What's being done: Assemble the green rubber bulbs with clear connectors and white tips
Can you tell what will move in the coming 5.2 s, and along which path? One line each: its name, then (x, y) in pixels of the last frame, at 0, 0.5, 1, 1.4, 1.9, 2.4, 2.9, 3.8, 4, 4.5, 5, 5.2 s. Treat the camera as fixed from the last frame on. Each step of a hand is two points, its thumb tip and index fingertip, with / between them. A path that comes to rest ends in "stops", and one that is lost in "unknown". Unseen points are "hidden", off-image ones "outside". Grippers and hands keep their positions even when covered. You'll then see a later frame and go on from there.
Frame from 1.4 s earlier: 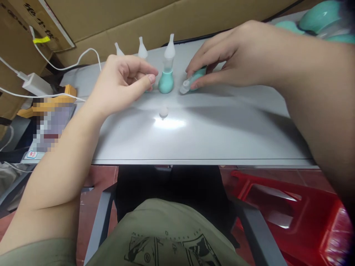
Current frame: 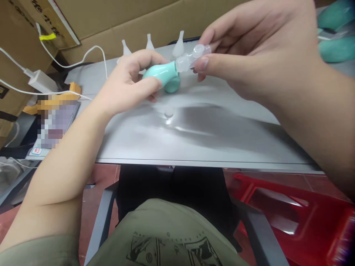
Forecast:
green rubber bulb: (161, 75) (156, 76) (156, 77) (155, 77) (156, 79) (157, 78) (158, 82) (153, 81) (145, 78) (148, 88) (146, 84) (147, 85)
clear plastic connector: (192, 58) (187, 66) (186, 70) (185, 72) (184, 73) (184, 73) (185, 78) (177, 79) (167, 73) (166, 81) (163, 77) (164, 78)
white nozzle tip: (169, 112) (169, 112) (169, 112) (169, 112) (169, 112) (169, 112) (169, 112) (169, 112) (169, 112) (174, 109) (185, 105) (175, 122)
left hand: (164, 88)/(169, 75) (180, 84)/(170, 78) (188, 89)/(170, 80) (186, 87)/(168, 81) (179, 85)/(168, 81) (172, 84)/(167, 79) (173, 91)/(170, 84) (177, 88)/(169, 82) (168, 90)/(161, 79) (171, 95)/(165, 85) (166, 97)/(157, 86) (169, 97)/(158, 86)
right hand: (182, 71)/(192, 54) (179, 80)/(189, 60) (179, 82)/(185, 69) (176, 86)/(184, 70) (174, 91)/(183, 73) (175, 89)/(183, 77) (179, 88)/(183, 82) (169, 98)/(176, 80) (173, 105)/(177, 86) (177, 113)/(172, 113) (181, 109)/(176, 109) (177, 118)/(165, 125)

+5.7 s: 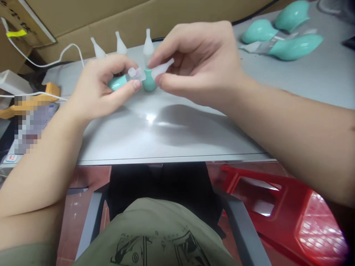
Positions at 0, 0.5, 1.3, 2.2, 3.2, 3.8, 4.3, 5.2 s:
green rubber bulb: (118, 83) (121, 84) (120, 82) (121, 83) (120, 86) (123, 88) (134, 87) (158, 85)
clear plastic connector: (136, 75) (136, 75) (135, 74) (135, 76) (132, 79) (136, 79) (137, 79) (162, 60)
white nozzle tip: (162, 69) (148, 68) (143, 71) (142, 74) (143, 76) (150, 77) (147, 77) (176, 25)
left hand: (141, 89)/(138, 81) (146, 94)/(143, 82) (137, 84)/(142, 81) (141, 85)/(142, 83) (139, 87)/(141, 88) (138, 92)/(143, 89) (142, 89)/(143, 84) (122, 55)/(128, 31)
right hand: (160, 80)/(149, 73) (136, 95)/(150, 64) (145, 79)/(143, 66) (144, 80)/(146, 77) (145, 76)/(146, 76) (144, 83)/(142, 79) (143, 84)/(152, 88) (166, 45)/(162, 53)

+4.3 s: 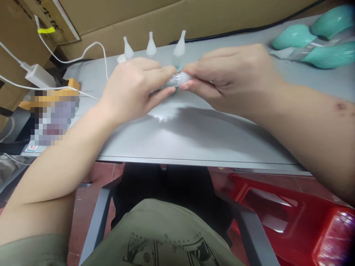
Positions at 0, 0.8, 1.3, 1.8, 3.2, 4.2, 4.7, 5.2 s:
green rubber bulb: (166, 87) (200, 84) (191, 79) (184, 75) stops
clear plastic connector: (175, 79) (213, 59) (204, 53) (198, 48) stops
white nozzle tip: (185, 78) (237, 26) (219, 28) (206, 30) stops
green rubber bulb: hidden (134, 78) (134, 78) (134, 78) (137, 75) (129, 79) (136, 88) (134, 91)
clear plastic connector: hidden hidden (129, 62) (129, 62) (153, 64) (156, 85) (149, 94) (148, 78)
white nozzle tip: (128, 49) (128, 49) (128, 49) (128, 49) (176, 56) (170, 74) (161, 82) (159, 68)
left hand: (178, 89)/(172, 84) (174, 53)/(180, 30) (113, 24)/(118, 13) outside/(122, 30) (162, 79)/(150, 78) (139, 77)/(137, 81) (148, 89)/(142, 80) (156, 91)/(158, 79)
right hand: (176, 85)/(182, 89) (209, 46)/(207, 53) unknown

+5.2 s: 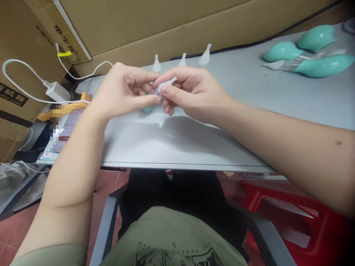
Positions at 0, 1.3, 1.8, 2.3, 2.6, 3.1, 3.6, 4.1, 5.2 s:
clear plastic connector: (158, 92) (142, 98) (143, 112) (146, 117) stops
white nozzle tip: (167, 84) (152, 128) stops
green rubber bulb: (156, 90) (156, 90) (156, 90) (154, 74) (152, 76) (163, 73) (161, 72) (162, 96) (164, 100)
clear plastic connector: (156, 77) (156, 77) (157, 71) (157, 63) (163, 61) (177, 59) (203, 36) (175, 81) (160, 78)
white nozzle tip: (156, 64) (156, 64) (156, 64) (166, 56) (174, 48) (199, 34) (216, 14) (193, 61) (178, 73)
left hand: (166, 104)/(166, 93) (148, 108)/(145, 102) (146, 120)/(142, 117) (181, 104)/(175, 91) (168, 77)/(168, 74) (174, 76)/(180, 71) (187, 75)/(177, 67) (160, 94)/(164, 90) (171, 82)/(164, 89)
right hand: (149, 90)/(152, 90) (153, 110)/(157, 112) (153, 75)/(147, 61) (158, 54)/(149, 54) (159, 59)/(153, 50) (165, 62)/(175, 53) (200, 13)/(208, 24) (170, 78)/(178, 74) (161, 78)/(178, 73)

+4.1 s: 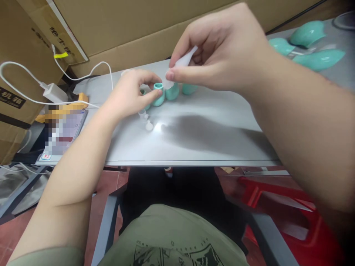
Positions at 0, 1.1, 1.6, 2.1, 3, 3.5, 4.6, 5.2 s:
green rubber bulb: (158, 95) (162, 101) stops
clear plastic connector: (169, 79) (155, 77) (152, 78) (163, 107) (163, 113) stops
white nozzle tip: (186, 59) (172, 71) (164, 119) stops
green rubber bulb: (172, 92) (172, 92) (172, 92) (172, 92) (172, 85) (174, 73) (186, 74) (176, 88)
clear plastic connector: (173, 75) (173, 75) (173, 75) (173, 75) (180, 69) (187, 60) (234, 15) (186, 67)
white nozzle tip: (176, 63) (176, 63) (176, 63) (176, 63) (196, 43) (215, 30) (251, 5) (207, 56)
left hand: (156, 93)/(160, 88) (166, 80)/(160, 88) (169, 81)/(158, 82) (163, 111)/(168, 107) (177, 83)/(180, 83) (177, 75)/(179, 81) (196, 80)/(195, 71) (176, 94)/(184, 80)
right hand: (165, 76)/(172, 72) (155, 77)/(173, 71) (161, 129)/(162, 122) (171, 78)/(163, 47) (173, 63)/(177, 51) (173, 57)/(203, 37) (226, 5)/(249, 3) (176, 65)/(189, 69)

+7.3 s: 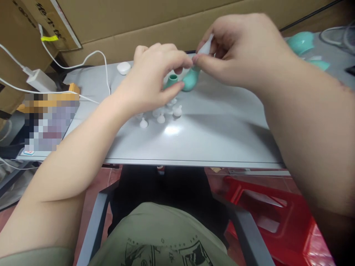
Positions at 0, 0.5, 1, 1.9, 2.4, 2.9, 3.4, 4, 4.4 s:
green rubber bulb: (190, 79) (182, 65) (196, 30) (189, 85) stops
clear plastic connector: (196, 64) (193, 50) outside (192, 59) (191, 47) (184, 64) (193, 78) (185, 100) hidden
white nozzle tip: (205, 47) (229, 15) outside (217, 45) (222, 50) (193, 106) (193, 109) (193, 109) hidden
left hand: (173, 84)/(188, 74) (208, 65)/(199, 71) (211, 41)/(208, 43) (205, 74)/(202, 76) (206, 58)/(194, 62) (194, 73)/(193, 69) (196, 78)/(194, 63) (145, 101)/(145, 95) (136, 114)/(135, 109)
right hand: (200, 59)/(204, 54) (174, 18)/(194, 39) outside/(219, 0) (186, 57)/(192, 56) (181, 62)/(213, 60) (194, 114)/(196, 106) (179, 80)/(194, 74) (177, 83)/(188, 81) (145, 121)/(144, 121)

